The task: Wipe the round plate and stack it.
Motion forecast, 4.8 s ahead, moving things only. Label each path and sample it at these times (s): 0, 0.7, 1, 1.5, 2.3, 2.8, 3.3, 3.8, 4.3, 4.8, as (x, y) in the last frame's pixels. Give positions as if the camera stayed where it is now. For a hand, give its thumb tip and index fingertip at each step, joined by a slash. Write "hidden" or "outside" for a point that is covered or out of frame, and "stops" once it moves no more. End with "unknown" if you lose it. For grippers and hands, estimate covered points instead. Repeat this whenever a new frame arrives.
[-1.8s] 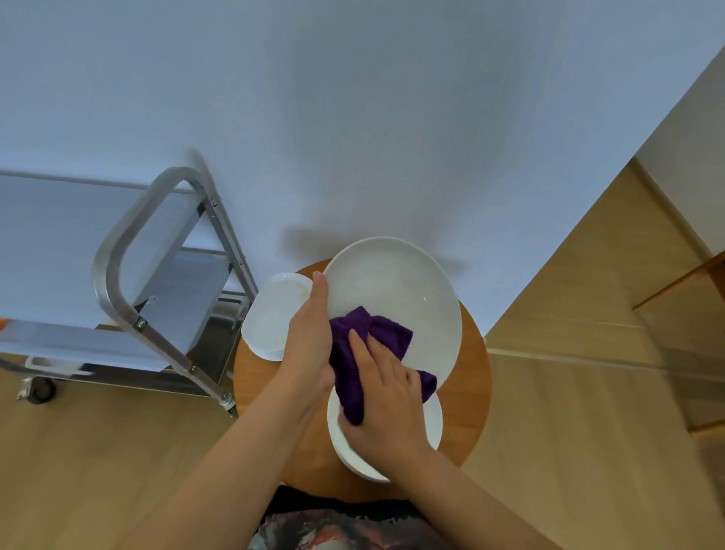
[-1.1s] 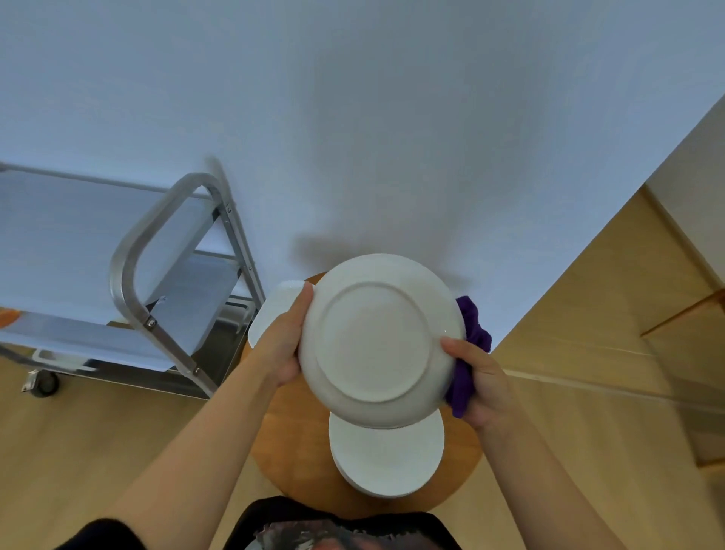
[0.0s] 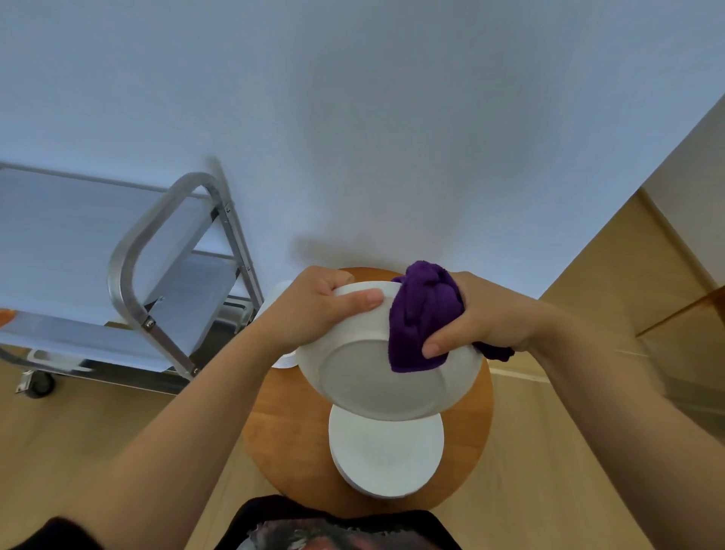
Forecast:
purple cloth: (424, 315) (462, 296) (473, 292) (474, 301) (484, 288) (451, 343) (435, 263) (409, 334) (472, 411) (482, 436)
round white plate: (387, 352) (379, 295) (401, 319) (388, 284) (405, 335) (386, 292) (384, 296) (384, 316) (402, 385) (405, 428)
left hand: (386, 292)/(350, 312) (294, 263)/(327, 272) (350, 231)/(354, 223) (326, 222)/(326, 241) (364, 257)/(378, 276) (315, 241)/(337, 252) (348, 252)/(368, 281) (330, 264)/(345, 287) (439, 431)/(395, 430) (352, 409)/(334, 393)
right hand: (418, 352)/(388, 300) (441, 316)/(426, 288) (458, 317)/(439, 289) (451, 336)/(433, 290) (477, 308)/(458, 286) (424, 343)/(430, 319) (409, 274)/(438, 228) (399, 381)/(388, 334) (465, 357)/(451, 370) (459, 439)/(466, 418)

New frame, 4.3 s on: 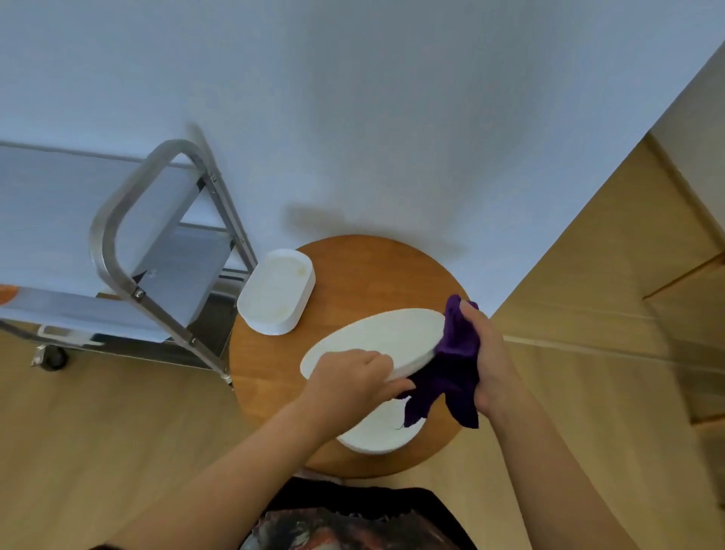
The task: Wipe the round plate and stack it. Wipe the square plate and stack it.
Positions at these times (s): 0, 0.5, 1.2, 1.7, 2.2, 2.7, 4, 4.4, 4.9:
purple cloth: (449, 369) (466, 395) (456, 425) (497, 383) (442, 393) (436, 367) (306, 257) (297, 298) (296, 316)
round white plate: (374, 344) (388, 389) (372, 387) (373, 390) (375, 386) (374, 364) (369, 302) stops
left hand: (412, 388)/(368, 388) (336, 372)/(320, 357) (326, 391)/(321, 401) (330, 381)/(312, 402) (331, 373)/(340, 375) (335, 351)/(334, 353) (263, 303)/(239, 307) (252, 295)/(250, 295) (239, 297)/(238, 296)
right hand: (443, 315)/(429, 329) (443, 399)/(451, 378) (451, 393)/(468, 389) (495, 350)/(500, 345) (410, 393)/(433, 379) (413, 382)/(413, 369) (290, 258)/(304, 251) (286, 282)/(302, 284) (298, 289)/(310, 293)

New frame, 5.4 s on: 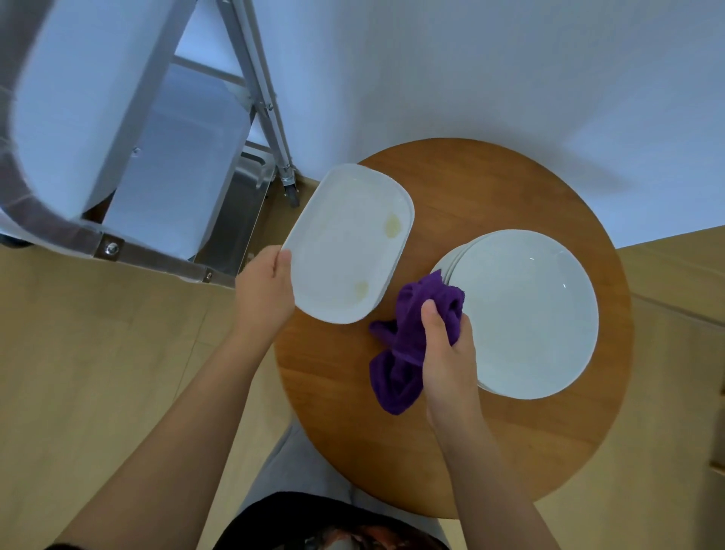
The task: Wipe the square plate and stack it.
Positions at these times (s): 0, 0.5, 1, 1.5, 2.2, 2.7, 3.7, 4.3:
purple cloth: (412, 338) (478, 397) outside (573, 511) (504, 523) (563, 541) (537, 506) outside
white rounded rectangular plate: (348, 243) (403, 368) (466, 505) outside (472, 476) (500, 490) (532, 465) outside
left hand: (284, 246)/(295, 267) (329, 396)/(352, 398) (399, 432)/(430, 409) (467, 480)/(502, 461) (394, 430)/(417, 399) (416, 423)/(444, 410) (411, 472)/(408, 445) (491, 456)/(542, 452)
right hand: (426, 297)/(431, 293) (442, 393)/(480, 366) outside/(636, 532) (502, 511)/(512, 431) outside outside/(549, 475) (564, 497)/(559, 472) (569, 537)/outside

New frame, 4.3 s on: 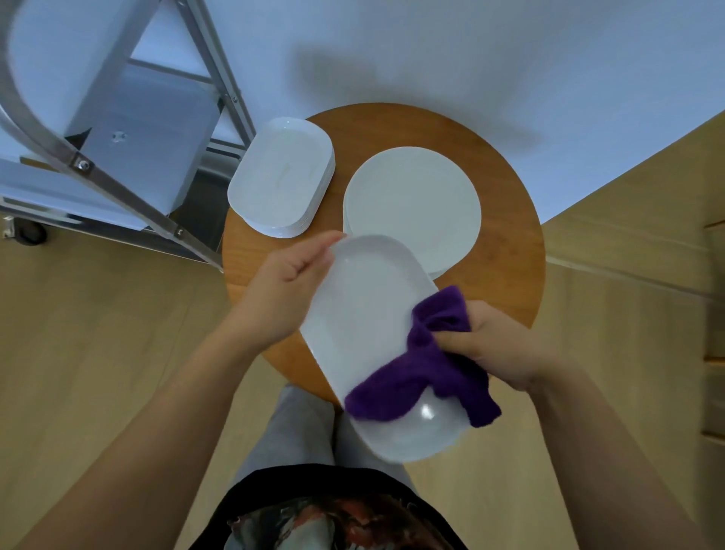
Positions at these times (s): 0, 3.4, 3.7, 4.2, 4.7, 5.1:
purple cloth: (428, 369) (435, 252) (383, 299) (416, 328) (403, 317) (359, 302)
white rounded rectangular plate: (383, 346) (381, 307) (316, 344) (307, 326) (328, 319) (319, 309)
left hand: (333, 248)/(367, 236) (319, 264)/(351, 284) (250, 320)/(280, 315) (293, 323)/(291, 345) (342, 354)/(360, 334) (330, 299)/(334, 294)
right hand: (420, 335)/(419, 340) (418, 288)/(428, 261) (399, 283)/(409, 259) (423, 306)/(434, 282) (395, 300)/(425, 275) (355, 288)/(369, 269)

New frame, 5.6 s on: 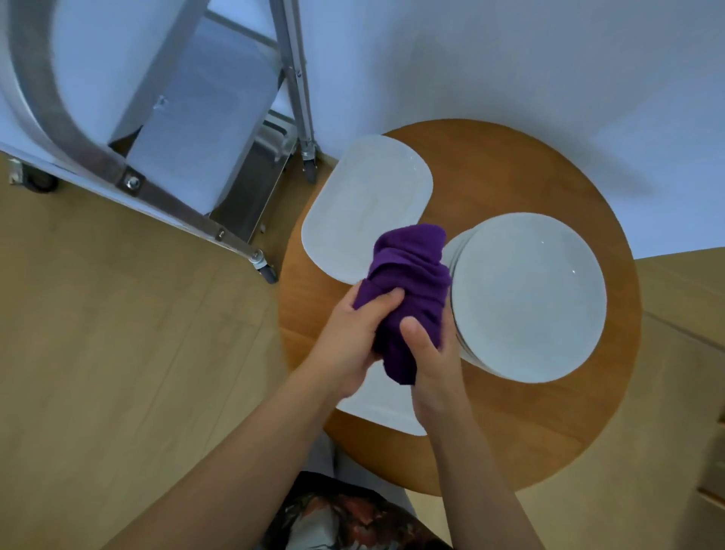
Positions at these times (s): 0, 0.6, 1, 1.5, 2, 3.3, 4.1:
purple cloth: (406, 293) (418, 254) (418, 257) (497, 233) (472, 307) outside hidden
white rounded rectangular plate: (366, 206) (369, 213) (369, 191) (386, 221) (471, 364) (666, 541) outside
left hand: (407, 291)/(406, 272) (326, 227)/(309, 217) (318, 190)/(315, 171) (322, 200)/(346, 202) (406, 338)/(441, 346) unknown
right hand: (392, 309)/(412, 274) (424, 248)/(423, 237) (425, 252)/(425, 240) (469, 233)/(537, 212) (424, 324)/(466, 270) outside unknown

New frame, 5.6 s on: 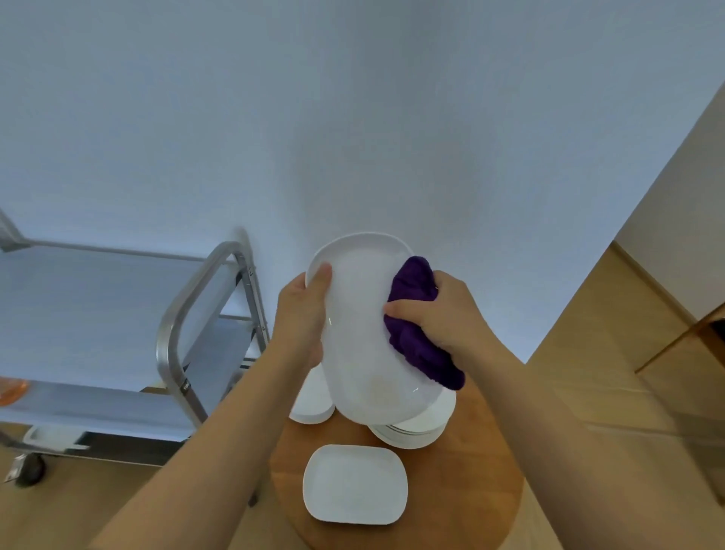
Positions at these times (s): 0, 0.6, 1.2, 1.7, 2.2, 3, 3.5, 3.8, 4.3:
purple cloth: (417, 320) (413, 323) (447, 371) (457, 355) (425, 323) (404, 345) (379, 391) (392, 440) (429, 509)
white rounded rectangular plate: (372, 329) (360, 267) (391, 310) (376, 337) (378, 316) (345, 306) (366, 345) (340, 383) (353, 491)
left hand: (330, 261)/(341, 268) (284, 240)/(297, 246) (375, 328)/(341, 255) (350, 341)/(337, 333) (362, 298)/(360, 307) (275, 271)/(300, 284) (374, 353)/(370, 371) (381, 410)/(373, 409) (303, 479)/(300, 484)
right hand: (384, 303)/(403, 284) (404, 295)/(421, 293) (421, 347)/(413, 350) (433, 336)/(424, 332) (419, 299)/(424, 288) (388, 349)/(394, 306) (376, 347)/(368, 351) (369, 390)/(372, 396) (395, 484)/(401, 475)

